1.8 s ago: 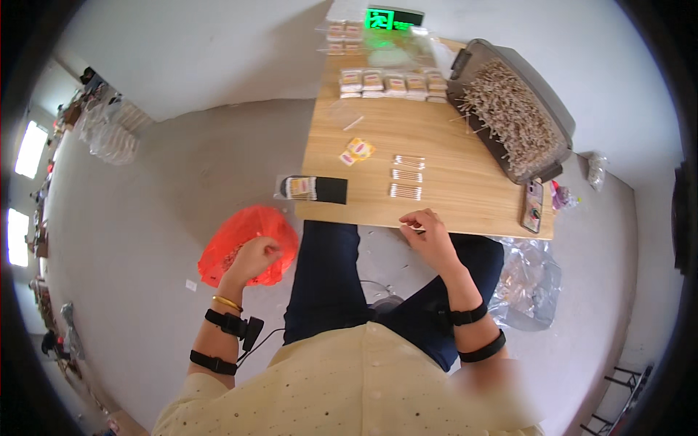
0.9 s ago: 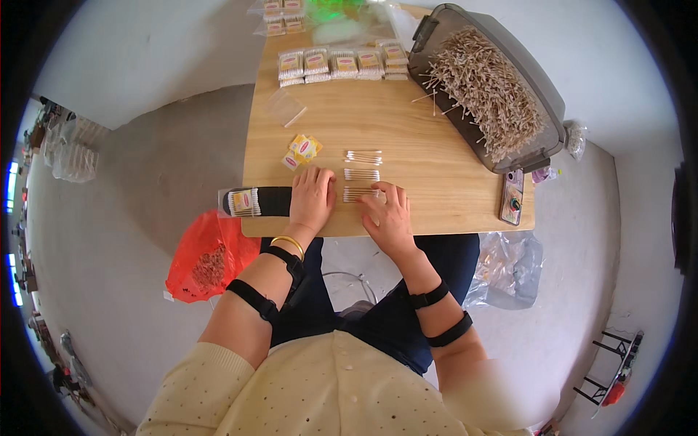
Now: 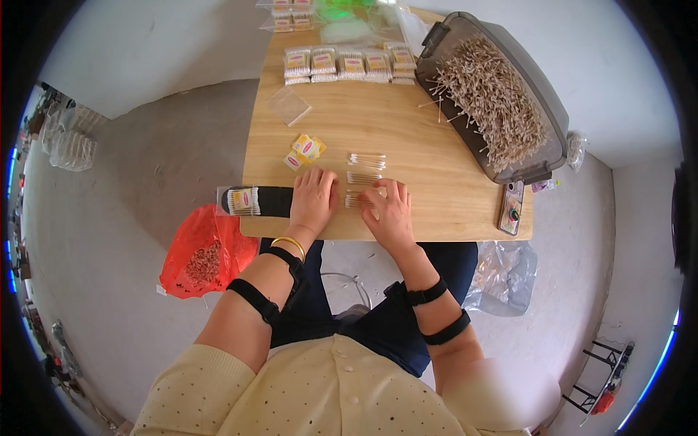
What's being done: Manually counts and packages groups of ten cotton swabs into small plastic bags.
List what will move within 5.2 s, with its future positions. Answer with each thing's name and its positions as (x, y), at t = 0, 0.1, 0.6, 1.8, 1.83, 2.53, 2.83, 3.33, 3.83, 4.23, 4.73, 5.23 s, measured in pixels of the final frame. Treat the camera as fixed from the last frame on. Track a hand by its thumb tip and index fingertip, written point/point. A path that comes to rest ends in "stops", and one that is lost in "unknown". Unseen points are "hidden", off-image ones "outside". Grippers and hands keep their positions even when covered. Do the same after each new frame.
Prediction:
row of cotton swabs: (360, 199) (359, 200) (360, 198) (362, 196) (362, 196) (356, 193) (307, 202) (279, 201) (259, 200) (252, 201) hidden hidden
left hand: (331, 190)/(333, 182) (331, 190)/(333, 182) (332, 191)/(333, 184) (334, 191)/(332, 177) (335, 193)/(332, 176) (349, 210)/(330, 171) (220, 190)/(204, 179) (233, 174)/(241, 193) (228, 173)/(237, 195) (231, 176)/(229, 193) (207, 178)/(206, 181) (374, 186)/(364, 151)
right hand: (366, 208)/(364, 195) (366, 205)/(364, 192) (370, 192)/(365, 184) (371, 197)/(376, 173) (369, 202)/(378, 173) (347, 210)/(370, 175) (302, 215)/(318, 179) (279, 213)/(291, 180) (253, 220)/(271, 179) (254, 225)/(276, 183) (322, 189)/(334, 163) (425, 174)/(430, 164)

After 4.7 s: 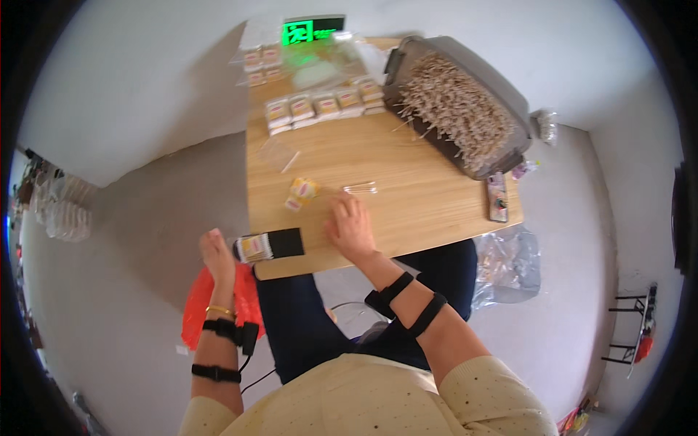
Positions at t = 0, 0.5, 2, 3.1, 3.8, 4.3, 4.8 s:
row of cotton swabs: (360, 189) (364, 188) (365, 196) (373, 195) (371, 190) stops
left hand: (217, 231)/(215, 235) (372, 211)/(357, 182) (366, 225)/(357, 192) (369, 226)/(364, 193) (369, 225)/(360, 190) (372, 209)/(366, 165) (364, 208)/(359, 176)
right hand: (326, 223)/(332, 198) (415, 190)/(418, 180) (391, 153)/(395, 142) (404, 108)/(401, 105) (380, 178)/(376, 167) (367, 187)/(372, 177) (379, 179)/(376, 179)

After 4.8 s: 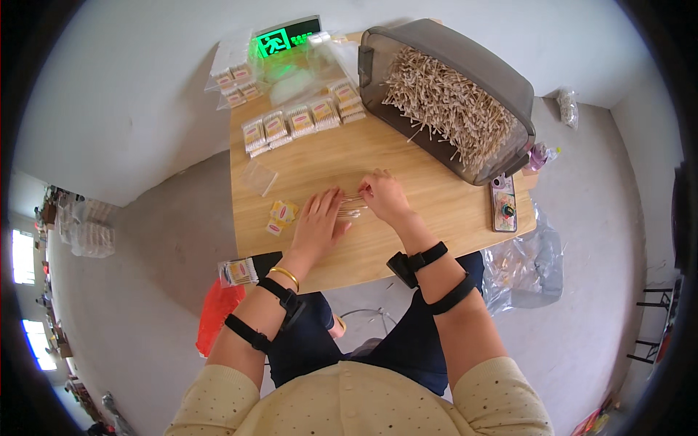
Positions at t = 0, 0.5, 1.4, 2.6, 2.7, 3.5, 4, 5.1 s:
right hand: (364, 191)/(361, 191) (360, 193)/(357, 194) (352, 187)/(345, 177) (409, 139)/(409, 134) (408, 138)/(407, 134) (343, 187)/(340, 184) (355, 214)/(367, 199) (372, 196)/(376, 196)

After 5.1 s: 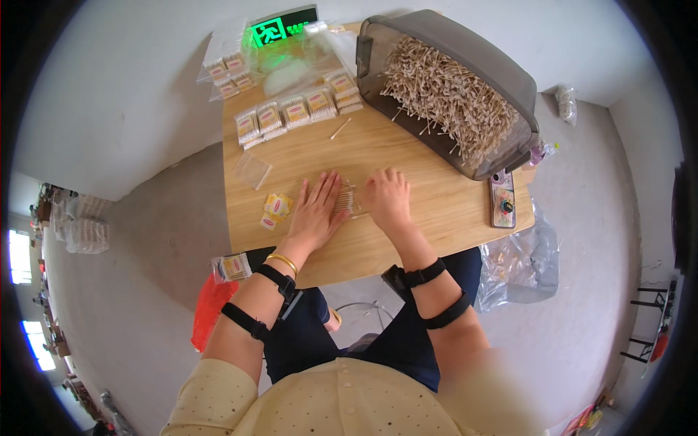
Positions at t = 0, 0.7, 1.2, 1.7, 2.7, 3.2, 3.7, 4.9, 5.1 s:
right hand: (368, 188)/(372, 189) (393, 183)/(395, 178) (358, 224)/(359, 217) (348, 197)/(346, 175) (374, 196)/(364, 181) (374, 197)/(364, 182) (355, 185)/(350, 171) (350, 241)/(342, 223) (348, 240)/(341, 221)

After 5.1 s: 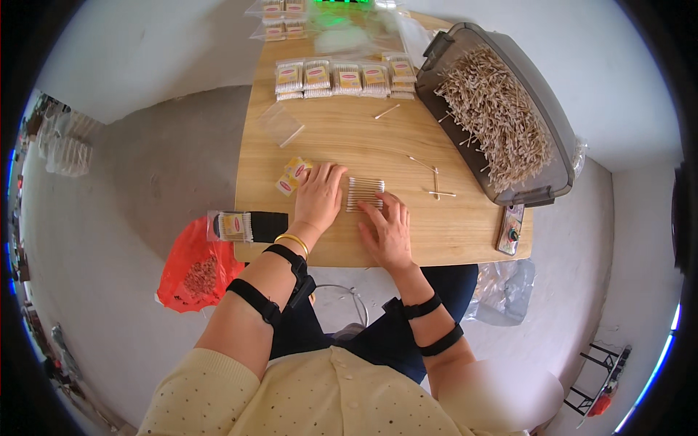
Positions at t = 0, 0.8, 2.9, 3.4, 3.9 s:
single cotton swab: hidden hidden (334, 284) (321, 283) (260, 291)
left hand: (337, 186)/(344, 170) (337, 187)/(344, 170) (324, 282)/(318, 281) (308, 276)/(298, 279) (248, 301)/(245, 297)
right hand: (363, 226)/(362, 204) (368, 209)/(367, 195) (343, 288)/(349, 285) (335, 290)/(340, 293) (292, 304)/(293, 289)

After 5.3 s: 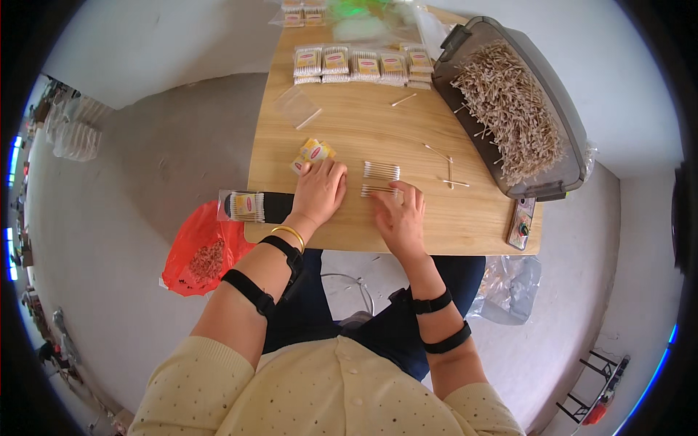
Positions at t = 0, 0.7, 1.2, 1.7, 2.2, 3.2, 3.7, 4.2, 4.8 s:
row of cotton swabs: (381, 180) (379, 180) (377, 181) (376, 187) (378, 187) (376, 184) (369, 182) (303, 205) (275, 203)
left hand: (342, 179)/(342, 175) (341, 180)/(340, 176) (341, 181)/(339, 175) (341, 181)/(339, 176) (338, 183)/(339, 177) (365, 206)/(348, 160) (374, 203)/(348, 159) (218, 186)/(206, 177) (234, 175)/(247, 187)
right hand: (381, 212)/(377, 195) (386, 193)/(383, 181) (387, 183)/(383, 176) (387, 176)/(382, 170) (402, 170)/(400, 162) (376, 201)/(402, 165) (361, 200)/(386, 163) (301, 220)/(318, 183) (274, 219)/(288, 182)

